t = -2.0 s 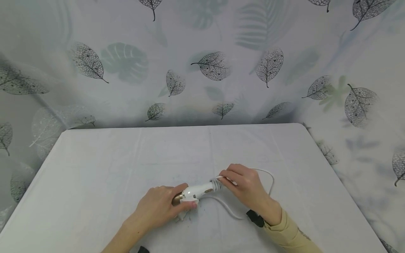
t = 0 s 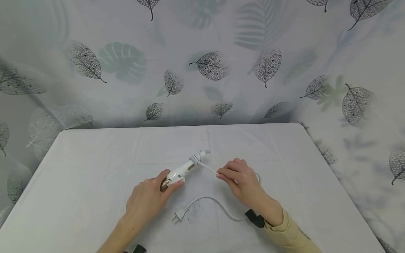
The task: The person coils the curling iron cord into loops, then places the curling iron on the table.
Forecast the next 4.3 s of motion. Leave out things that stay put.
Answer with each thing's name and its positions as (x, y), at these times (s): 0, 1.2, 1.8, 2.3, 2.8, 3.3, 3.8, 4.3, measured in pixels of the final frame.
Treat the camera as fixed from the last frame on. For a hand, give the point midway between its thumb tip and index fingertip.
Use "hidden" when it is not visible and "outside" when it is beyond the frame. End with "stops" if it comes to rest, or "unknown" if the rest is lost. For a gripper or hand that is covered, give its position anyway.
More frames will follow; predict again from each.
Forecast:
white curling iron with cord: (181, 172) (181, 170) (179, 167) (183, 169) (189, 174) (195, 184) (196, 188) (196, 192)
left hand: (179, 180) (179, 178) (178, 175) (181, 177) (186, 182) (191, 191) (193, 194) (194, 199)

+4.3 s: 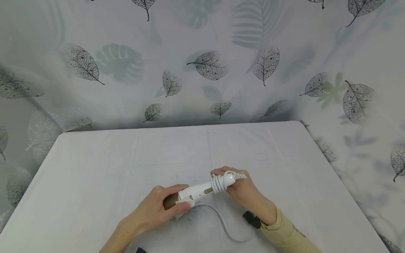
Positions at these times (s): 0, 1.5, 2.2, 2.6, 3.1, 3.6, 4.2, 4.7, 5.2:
white curling iron with cord: (196, 193) (198, 205) (195, 199) (192, 194) (189, 184) (187, 179) (179, 170) stops
left hand: (193, 199) (192, 216) (189, 210) (187, 205) (187, 194) (184, 185) (178, 177) stops

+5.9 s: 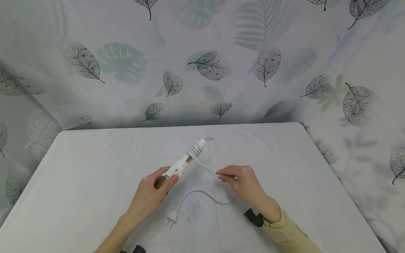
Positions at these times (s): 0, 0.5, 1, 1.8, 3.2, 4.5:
white curling iron with cord: (179, 166) (185, 172) (193, 185) (200, 205) (200, 207) (190, 186)
left hand: (178, 174) (182, 179) (190, 191) (197, 210) (197, 214) (188, 196)
right hand: (220, 177) (220, 177) (222, 178) (218, 178) (223, 170) (220, 176)

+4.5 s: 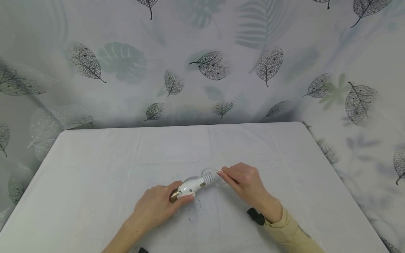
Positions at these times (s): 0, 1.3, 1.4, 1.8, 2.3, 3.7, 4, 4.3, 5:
white curling iron with cord: (192, 186) (184, 174) (183, 172) (181, 170) (184, 172) (194, 187) (196, 191) (197, 195) (199, 202)
left hand: (190, 196) (183, 180) (182, 180) (181, 177) (183, 179) (193, 192) (194, 195) (196, 199) (197, 208)
right hand: (222, 176) (217, 184) (216, 186) (214, 188) (212, 191) (216, 188) (217, 188) (218, 187) (217, 180)

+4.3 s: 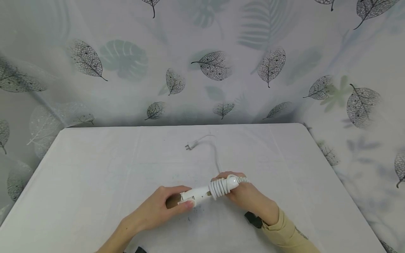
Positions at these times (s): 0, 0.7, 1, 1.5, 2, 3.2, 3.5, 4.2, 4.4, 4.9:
white curling iron with cord: (197, 195) (200, 202) (200, 206) (202, 214) (201, 213) (196, 199) (192, 192) (189, 183) (189, 182) (185, 176)
left hand: (196, 199) (197, 208) (199, 212) (199, 218) (198, 219) (192, 208) (190, 199) (188, 189) (188, 188) (183, 180)
right hand: (218, 187) (218, 180) (218, 179) (220, 182) (221, 180) (217, 187) stops

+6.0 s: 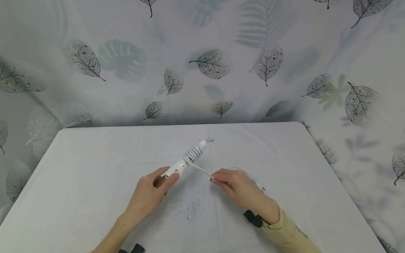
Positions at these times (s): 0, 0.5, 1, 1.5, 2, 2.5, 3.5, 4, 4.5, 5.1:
white curling iron with cord: (178, 167) (181, 169) (187, 178) (196, 194) (202, 209) (203, 212) (199, 207) (197, 203) (190, 189) (185, 178)
left hand: (178, 174) (181, 176) (187, 183) (195, 199) (200, 212) (201, 218) (198, 215) (194, 213) (190, 196) (184, 183)

